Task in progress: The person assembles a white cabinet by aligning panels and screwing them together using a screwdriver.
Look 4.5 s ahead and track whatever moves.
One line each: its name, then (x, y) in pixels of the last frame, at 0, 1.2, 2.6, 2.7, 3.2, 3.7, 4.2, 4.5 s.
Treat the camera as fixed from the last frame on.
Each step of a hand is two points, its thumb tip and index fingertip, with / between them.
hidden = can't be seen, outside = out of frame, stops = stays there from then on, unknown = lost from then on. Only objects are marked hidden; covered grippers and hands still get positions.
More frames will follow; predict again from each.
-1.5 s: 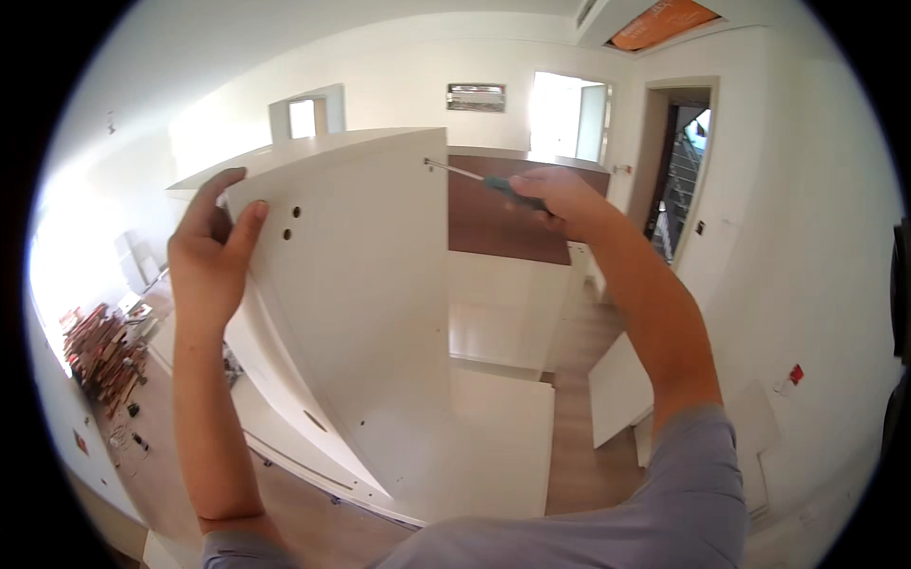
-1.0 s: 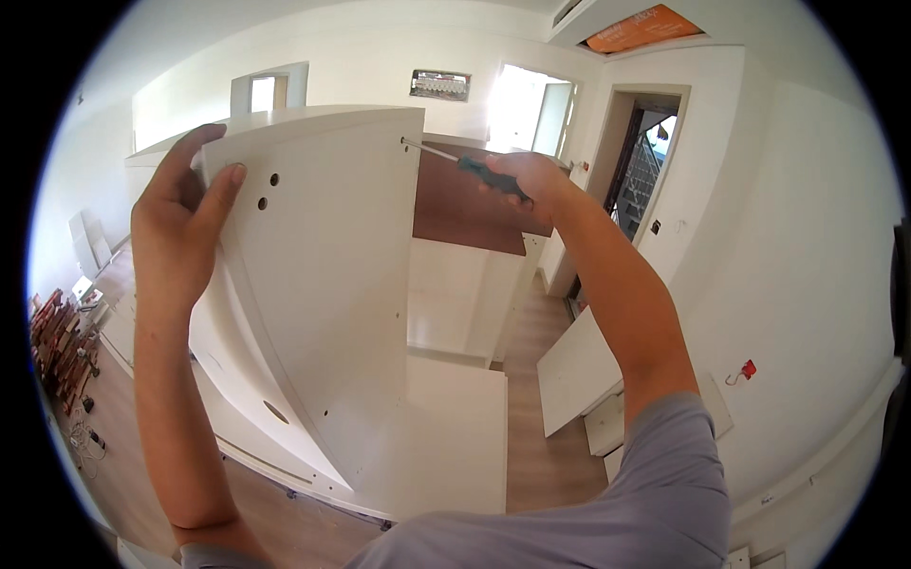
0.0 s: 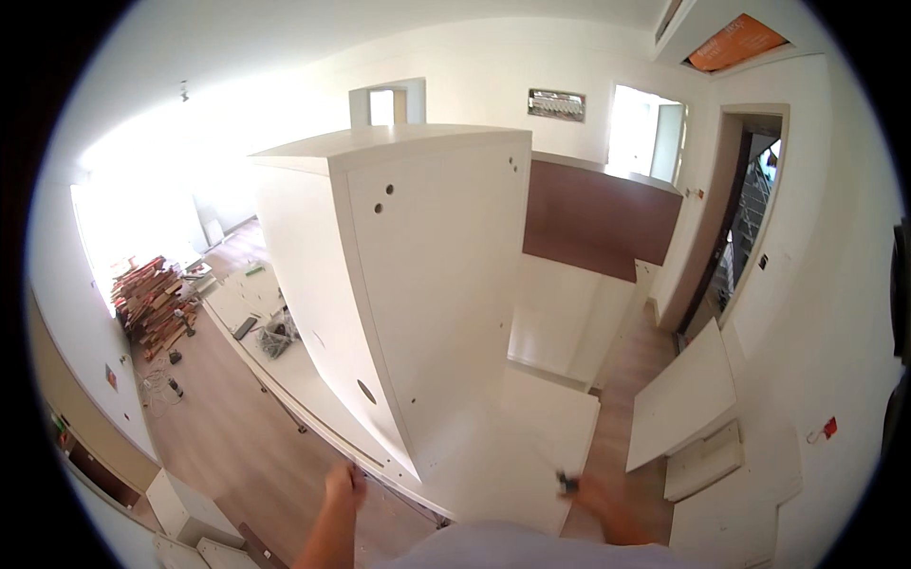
green-handled screwdriver: (564, 481) (482, 502) (462, 234) (464, 238) (453, 237) (454, 248) (465, 248) (473, 238)
metal cam lock fastener: hidden (424, 494) (365, 220) (367, 221) (358, 223) (368, 221) (381, 219) (384, 217)
left hand: (351, 465)/(345, 472) (419, 491)/(417, 489) (358, 187)/(345, 159) stops
right hand: (555, 498)/(565, 486) (497, 516)/(492, 496) (513, 259)/(500, 253) (513, 264)/(499, 253) (502, 263)/(486, 244) (488, 294)/(483, 283) (494, 265)/(489, 243) (511, 268)/(514, 251)

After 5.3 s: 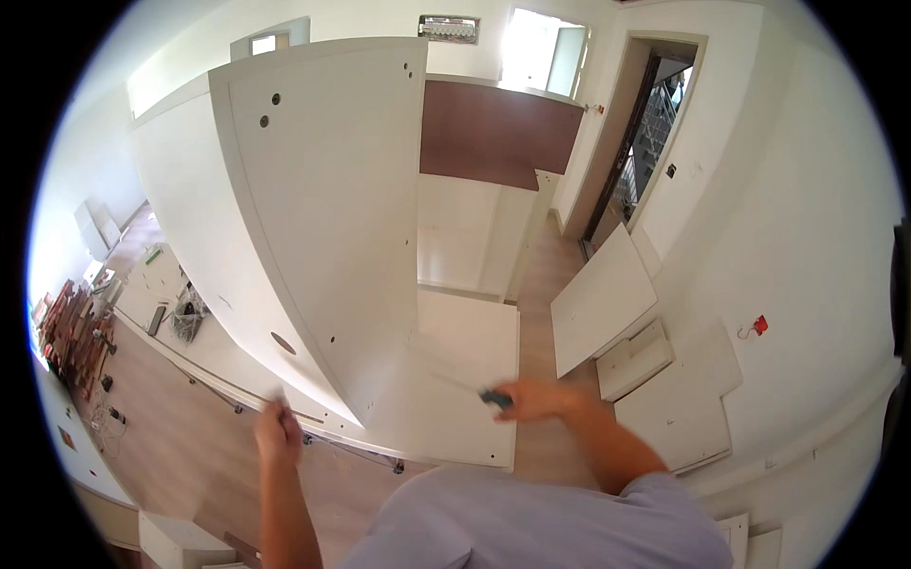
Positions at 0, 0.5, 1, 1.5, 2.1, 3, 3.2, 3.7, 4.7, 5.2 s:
green-handled screwdriver: (488, 395) (457, 440) (467, 452) (468, 454) (493, 431) (500, 388) (499, 381) (488, 328) (471, 89) (455, 88)
metal cam lock fastener: hidden hidden hidden hidden (441, 427) (449, 397) (446, 390) (441, 325) (430, 73) (405, 79)
handful of metal cam locks: (283, 410) (354, 492) (364, 481) (396, 468) hidden hidden hidden hidden hidden hidden
left hand: (274, 401)/(273, 410) (353, 475)/(354, 471) (354, 455)/(365, 471) (400, 446)/(408, 444) (434, 425)/(440, 426) (447, 393)/(448, 394) (442, 389)/(446, 388) (436, 322)/(438, 324) (189, 100)/(171, 89) (188, 104)/(173, 94)
right hand: (496, 421)/(498, 407) (470, 458)/(464, 442) (477, 472)/(472, 455) (480, 472)/(470, 453) (508, 446)/(493, 430) (518, 397)/(503, 386) (516, 390)/(501, 381) (508, 343)/(504, 323) (496, 115)/(487, 96) (485, 93)/(472, 89)

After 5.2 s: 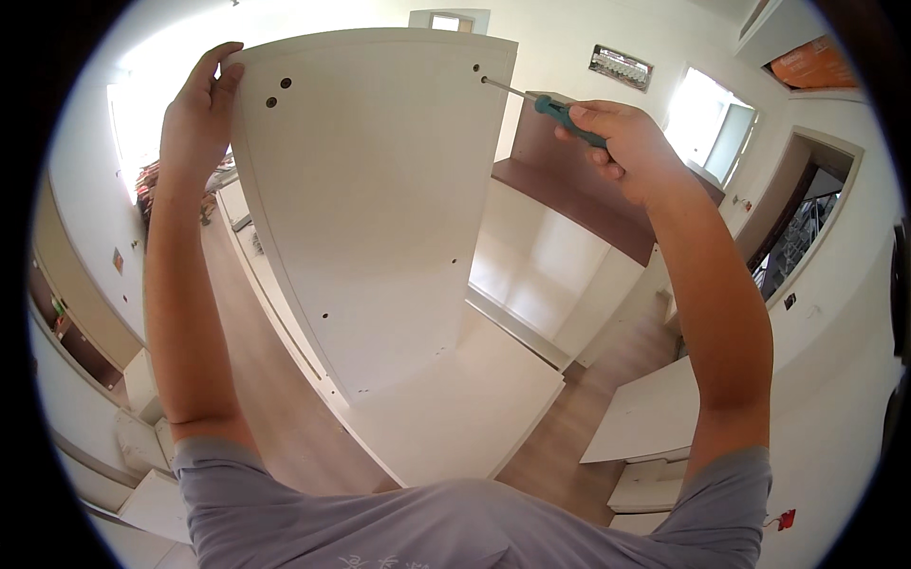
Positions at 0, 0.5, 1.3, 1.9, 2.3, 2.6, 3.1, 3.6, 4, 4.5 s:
green-handled screwdriver: (544, 104) (547, 102) (474, 453) (434, 444) (407, 446) (391, 447) (383, 378) (385, 372) (382, 363) (386, 382)
metal cam lock fastener: hidden hidden hidden (378, 407) (359, 410) (347, 418) (340, 315) (338, 314) (329, 310) (328, 309)
handful of metal cam locks: hidden hidden (370, 449) (354, 425) (343, 405) (334, 413) (322, 424) (313, 433) (309, 434) hidden
left hand: (236, 66)/(238, 53) (238, 61)/(240, 48) (364, 434)/(375, 440) (375, 409)/(378, 405) (359, 416)/(362, 409) (348, 426)/(353, 421) (346, 318)/(359, 330) (318, 418)/(325, 418) (311, 411)/(319, 417) (326, 415)/(335, 418)
right hand: (576, 119)/(569, 113) (562, 110)/(565, 110) (485, 465)/(482, 451) (445, 461)/(446, 442) (416, 466)/(420, 444) (408, 466)/(407, 438) (391, 409)/(400, 388) (392, 394)/(403, 378) (384, 388)/(397, 364) (386, 397)/(392, 390)

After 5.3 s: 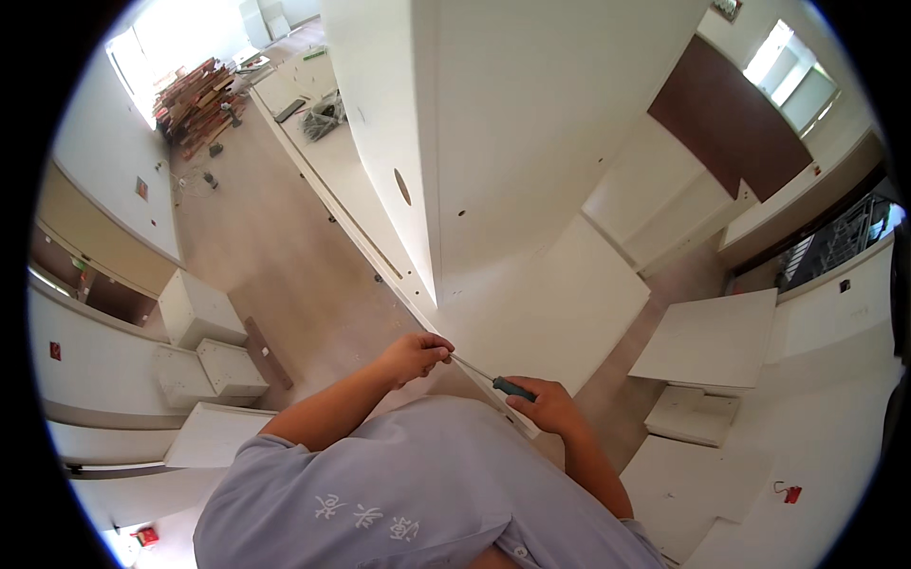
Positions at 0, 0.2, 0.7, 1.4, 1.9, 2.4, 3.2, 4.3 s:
green-handled screwdriver: (500, 383) (495, 383) (478, 337) (476, 334) (477, 339) (484, 375) (481, 332) (482, 330)
left hand: (445, 351)/(451, 351) (449, 352)/(453, 352) (448, 300)/(453, 303) (400, 352)/(407, 359) (411, 347)/(415, 350) (445, 338)/(446, 343) (452, 302)/(453, 305) (404, 372)/(410, 378)
right hand: (508, 399)/(506, 382) (510, 394)/(502, 389) (485, 356)/(491, 342) (484, 345)/(485, 339) (476, 361)/(481, 345) (488, 399)/(488, 379) (484, 351)/(490, 336) (475, 352)/(477, 349)

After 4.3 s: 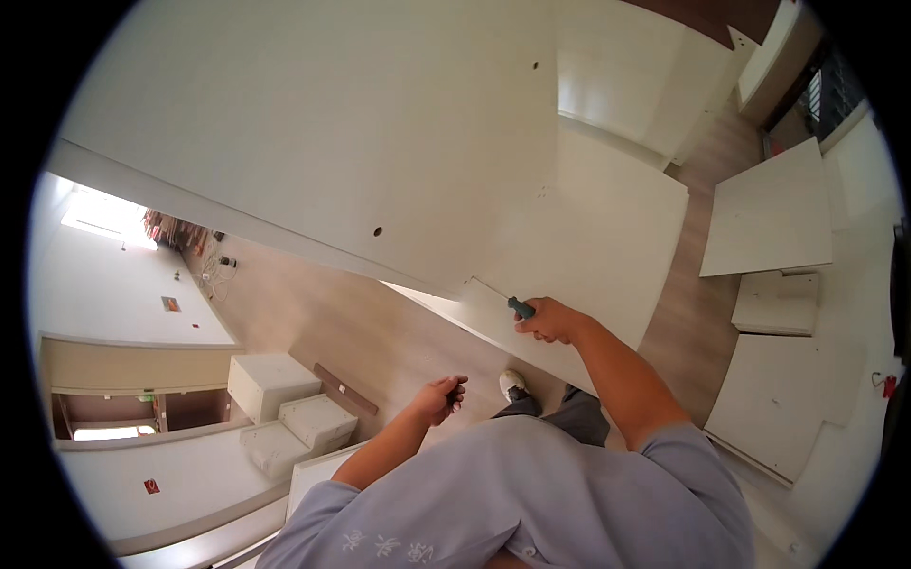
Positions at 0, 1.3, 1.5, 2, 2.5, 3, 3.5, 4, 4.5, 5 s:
green-handled screwdriver: (515, 303) (602, 187) (603, 128) (611, 113) (608, 102) (590, 148) (534, 359) (535, 345) (569, 286) (575, 229)
metal cam lock fastener: hidden (531, 130) (533, 65) stops
metal cam lock fastener: hidden hidden hidden hidden hidden hidden (476, 344) (472, 338) (504, 235) (541, 192)
handful of metal cam locks: (454, 394) (528, 158) (534, 143) (453, 367) (443, 380) (448, 363) hidden hidden hidden hidden
left hand: (455, 375)/(464, 377) (517, 123)/(532, 130) (525, 114)/(539, 116) (451, 352)/(459, 351) (438, 366)/(450, 368) (446, 356)/(454, 352) (473, 344)/(478, 342) (469, 338)/(473, 333) (334, 305)/(332, 284) unknown
right hand: (516, 330)/(519, 324) (617, 225)/(630, 203) (621, 169)/(633, 145) (631, 153)/(634, 125) (628, 128)/(635, 113) (588, 198)/(604, 184) (549, 390)/(546, 358) (555, 369)/(550, 339) (576, 314)/(587, 291) (580, 251)/(587, 237)

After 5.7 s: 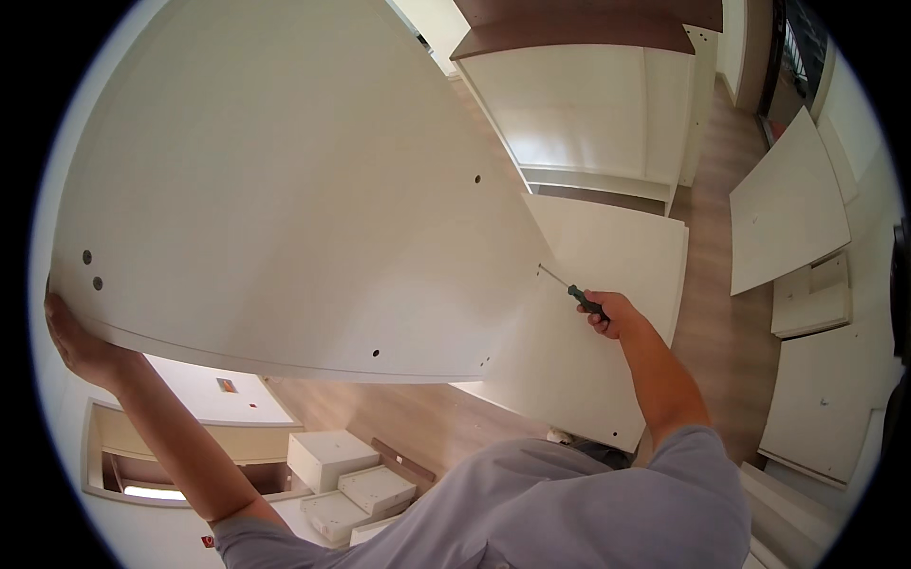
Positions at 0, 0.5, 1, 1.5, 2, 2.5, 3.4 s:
green-handled screwdriver: (574, 290) (576, 289) (577, 290) (598, 409) (553, 425) (535, 431) (567, 405)
handful of metal cam locks: hidden hidden hidden hidden (469, 442) (476, 438) (490, 410)
left hand: (56, 303)/(59, 277) (65, 299)/(59, 289) (61, 297)/(57, 265) (193, 316)/(171, 302) (465, 422)/(473, 427) (471, 421)/(481, 429) (497, 413)/(500, 398)
right hand: (587, 294)/(583, 297) (579, 306)/(585, 306) (579, 314)/(588, 309) (593, 431)/(601, 417) (562, 446)/(565, 427) (551, 448)/(547, 432) (571, 423)/(575, 402)

